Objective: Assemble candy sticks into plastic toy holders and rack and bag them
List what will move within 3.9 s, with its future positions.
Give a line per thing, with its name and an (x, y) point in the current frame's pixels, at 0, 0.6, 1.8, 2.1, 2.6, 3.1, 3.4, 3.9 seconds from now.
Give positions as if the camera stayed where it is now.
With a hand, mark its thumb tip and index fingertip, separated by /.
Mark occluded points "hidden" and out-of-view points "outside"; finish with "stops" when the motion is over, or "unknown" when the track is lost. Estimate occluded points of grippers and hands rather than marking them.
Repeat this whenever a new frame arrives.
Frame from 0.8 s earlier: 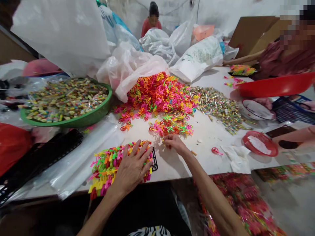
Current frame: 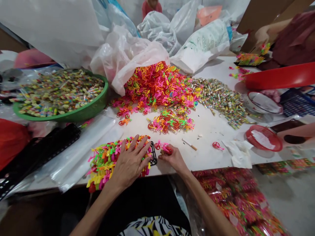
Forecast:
pink plastic toy holder with red ring: (164, 147) (158, 155) hidden hidden hidden hidden hidden hidden
green plastic toy holder with red ring: hidden hidden (160, 137) (159, 139) (151, 142) (151, 140) (157, 137) (161, 140)
left hand: (149, 157)/(152, 143) (149, 157)/(152, 143) (150, 155)/(153, 142) (150, 156)/(151, 140) (150, 155)/(150, 138) (150, 156)/(149, 138) (150, 156)/(149, 138) (152, 149)/(153, 135)
right hand: (158, 156)/(163, 154) (153, 160)/(155, 162) (165, 144)/(164, 143) (154, 146)/(154, 146) (153, 145)/(152, 147) (153, 141)/(153, 142) (158, 143)/(159, 145) (159, 142)/(157, 144)

